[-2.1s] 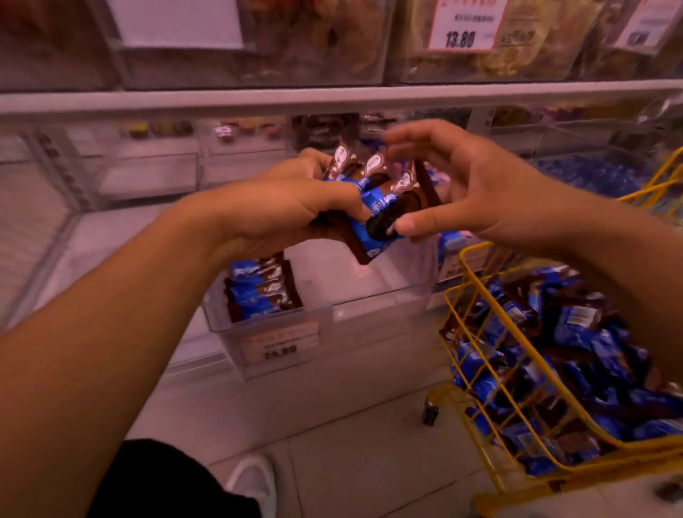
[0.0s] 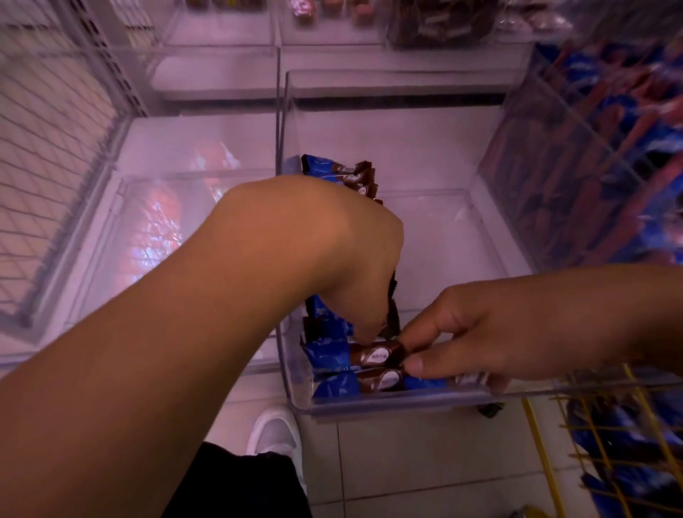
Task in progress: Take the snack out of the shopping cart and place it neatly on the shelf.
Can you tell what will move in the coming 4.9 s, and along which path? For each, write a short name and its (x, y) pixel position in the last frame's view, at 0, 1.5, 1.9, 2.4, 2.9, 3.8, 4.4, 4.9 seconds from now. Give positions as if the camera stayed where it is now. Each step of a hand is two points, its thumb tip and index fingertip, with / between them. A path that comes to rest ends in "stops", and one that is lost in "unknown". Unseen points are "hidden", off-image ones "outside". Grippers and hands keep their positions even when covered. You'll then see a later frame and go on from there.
bunch of blue-brown Oreo packets: (354, 358) (378, 345) stops
blue-brown Oreo packet: (438, 379) (387, 180) stops
left hand: (381, 324)/(366, 294) (372, 296)/(368, 281) (659, 279)/(602, 234) outside outside outside outside outside
right hand: (396, 365)/(383, 383) (399, 172)/(404, 159) outside outside outside outside outside outside

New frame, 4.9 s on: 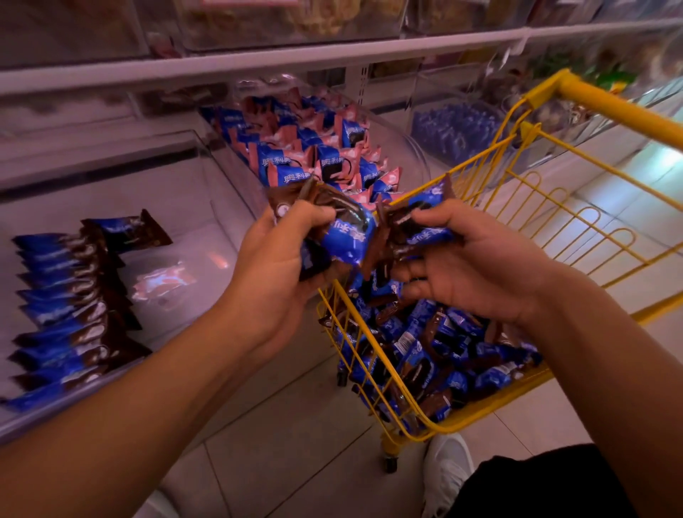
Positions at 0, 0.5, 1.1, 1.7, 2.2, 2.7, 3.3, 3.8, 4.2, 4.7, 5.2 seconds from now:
yellow shopping cart: (459, 288) (459, 288) (459, 288) (459, 288) (459, 288) (459, 288) (459, 288) (459, 288) (484, 332) (449, 368) (456, 386)
bunch of blue-brown Oreo packets: (363, 226) (361, 224) (256, 265) (116, 207) (141, 246) (121, 246) (131, 255) stops
left hand: (327, 217)/(332, 203) (346, 202)/(357, 209) (275, 287)/(294, 245) (56, 216)/(86, 224) (131, 333)/(81, 266) (127, 341)/(81, 268) (417, 312)/(403, 286) (411, 326)/(413, 273) (386, 361)/(409, 318) (342, 410)/(354, 351) (357, 377)/(367, 330)
right hand: (410, 221)/(372, 229) (416, 199)/(387, 198) (299, 301)/(283, 177) (136, 242)/(126, 195) (146, 279)/(150, 233) (126, 285)/(135, 241) (442, 343)/(427, 292) (477, 347)/(464, 271) (487, 393)/(476, 333) (414, 410)/(390, 318) (411, 398)/(402, 326)

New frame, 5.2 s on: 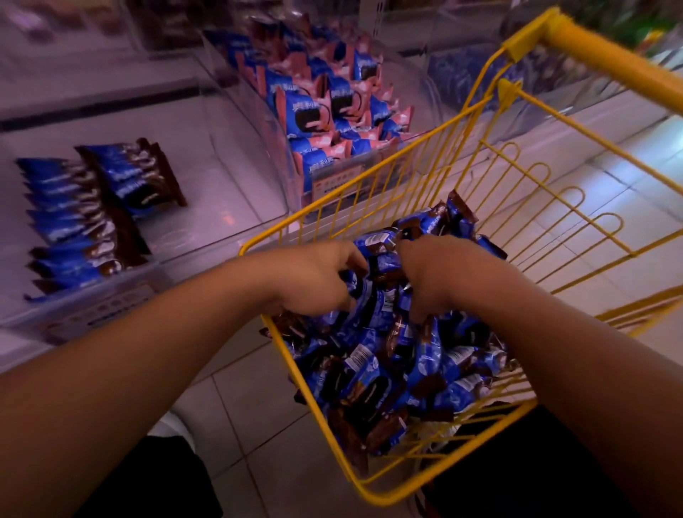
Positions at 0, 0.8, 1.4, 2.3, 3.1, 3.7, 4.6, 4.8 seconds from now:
bunch of blue-brown Oreo packets: hidden (419, 202) (375, 212) (377, 197) (366, 205) (347, 170) (341, 245) (327, 246)
left hand: (358, 302)/(369, 262) (373, 208)/(384, 194) (349, 150)/(381, 172) (352, 191)/(364, 172) (354, 212)/(376, 177) (334, 157)/(343, 149) (338, 270)/(365, 222) (317, 332)/(307, 218)
right hand: (408, 326)/(403, 264) (467, 172)/(423, 190) (416, 238)/(387, 181) (420, 225)/(390, 184) (416, 194)/(394, 201) (407, 165)/(385, 174) (370, 274)/(343, 165) (343, 290)/(309, 181)

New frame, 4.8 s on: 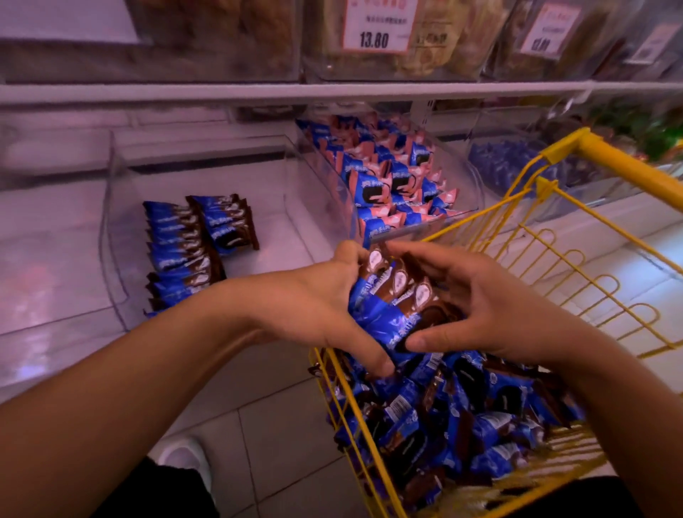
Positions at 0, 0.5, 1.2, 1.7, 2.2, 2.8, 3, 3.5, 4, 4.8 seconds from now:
bunch of blue-brown Oreo packets: (393, 302) (268, 206) (248, 247) (239, 248) (241, 253) stops
bunch of blue-brown Oreo packets: hidden hidden hidden hidden hidden hidden hidden hidden (455, 309) (425, 286)
left hand: (385, 373)/(380, 278) (223, 207)/(203, 174) (221, 296)/(223, 280) (214, 299)/(209, 289) (416, 341)/(400, 307) (369, 315)/(380, 307) (373, 334)/(380, 320) (388, 313)/(401, 311) (457, 293)/(461, 294) (417, 236)/(445, 256)
right hand: (408, 341)/(386, 250) (253, 228)/(248, 204) (246, 278)/(240, 239) (234, 282)/(236, 249) (456, 437)/(425, 334) (453, 435)/(415, 352) (456, 400)/(420, 353) (457, 371)/(443, 352) (485, 296)/(461, 290) (455, 282)/(432, 265)

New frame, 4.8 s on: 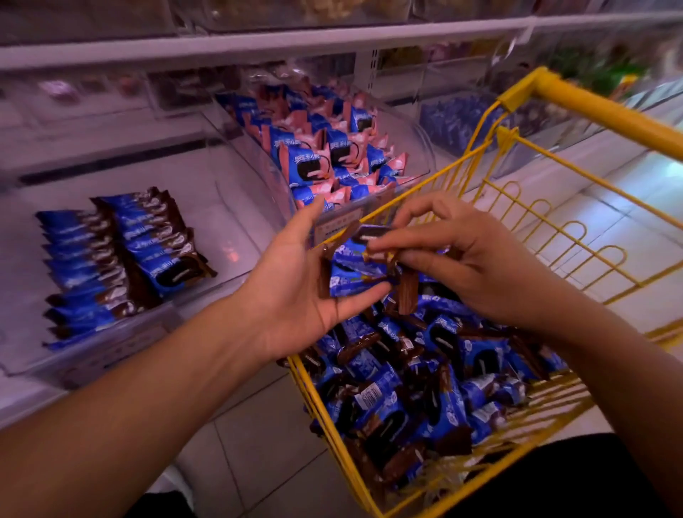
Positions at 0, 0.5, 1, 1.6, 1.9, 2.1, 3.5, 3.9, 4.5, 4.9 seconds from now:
bunch of blue-brown Oreo packets: (368, 267) (391, 245) (395, 243) (374, 231) (350, 230) (333, 229) (190, 288) (186, 293) (171, 281) (171, 281)
left hand: (348, 210)/(387, 229) (379, 265)/(359, 230) (371, 259)/(371, 196) (373, 260)/(348, 210) (386, 265)/(313, 168) (347, 278)/(317, 189) (175, 304)/(171, 257) (173, 306)/(161, 262) (353, 275)/(340, 269) (325, 398)/(322, 358)
right hand: (402, 257)/(373, 242) (461, 188)/(408, 220) (438, 221)/(419, 214) (417, 215)/(407, 211) (398, 237)/(397, 243) (366, 259)/(368, 229) (175, 304)/(175, 249) (198, 305)/(180, 265) (415, 402)/(362, 324) (386, 452)/(359, 370)

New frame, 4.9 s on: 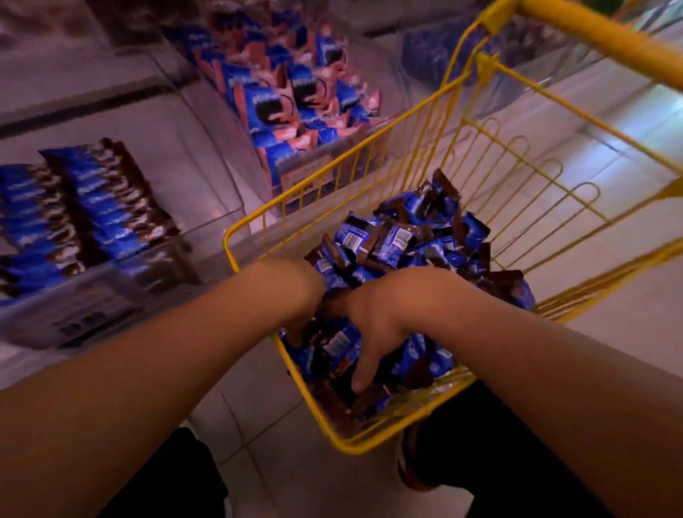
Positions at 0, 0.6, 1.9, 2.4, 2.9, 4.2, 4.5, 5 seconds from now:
bunch of blue-brown Oreo packets: hidden hidden (214, 142) (246, 168) (207, 152) (30, 173) (54, 185) (42, 184)
blue-brown Oreo packet: hidden hidden (316, 194) (315, 199) (292, 173) (127, 256) (111, 255) (133, 262)
left hand: (300, 344)/(299, 307) (309, 321)/(320, 282) (225, 146)/(200, 130) (272, 182)/(257, 130) (211, 156)/(196, 116) (61, 163)/(1, 146) (94, 190)/(30, 162) (77, 181)/(18, 164)
right hand: (354, 388)/(334, 317) (352, 358)/(366, 325) (310, 128)/(281, 142) (281, 184)/(272, 179) (282, 202)/(259, 156) (133, 257)/(113, 249) (101, 248)/(108, 247) (119, 255)/(156, 258)

